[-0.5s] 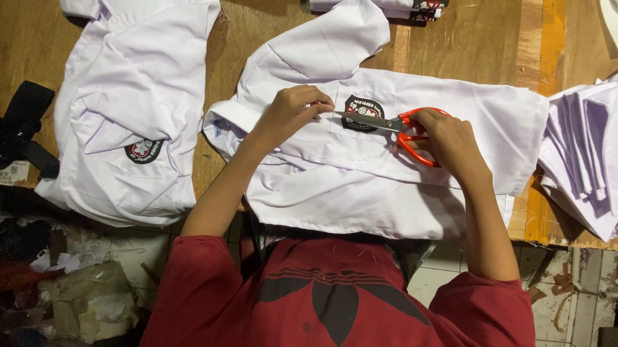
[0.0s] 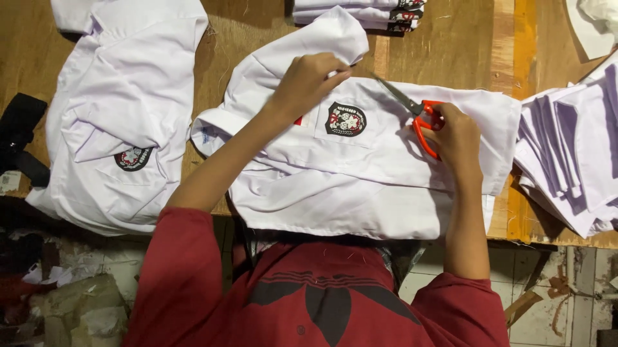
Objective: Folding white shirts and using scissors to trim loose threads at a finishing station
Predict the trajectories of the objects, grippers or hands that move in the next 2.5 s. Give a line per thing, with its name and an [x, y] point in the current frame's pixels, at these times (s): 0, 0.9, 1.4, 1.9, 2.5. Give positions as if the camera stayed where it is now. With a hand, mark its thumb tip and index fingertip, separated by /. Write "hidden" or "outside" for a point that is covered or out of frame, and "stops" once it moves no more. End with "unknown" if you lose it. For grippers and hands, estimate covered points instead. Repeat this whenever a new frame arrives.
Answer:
orange-handled scissors: [417, 110] [419, 105] [424, 108] [403, 115] [388, 115]
left hand: [348, 73]/[345, 74] [379, 70]/[386, 62] [353, 72]/[371, 61] [315, 91]/[327, 81] [318, 90]/[315, 89]
right hand: [418, 126]/[431, 116] [417, 119]/[437, 106] [418, 124]/[442, 110] [388, 137]/[418, 113] [380, 130]/[404, 111]

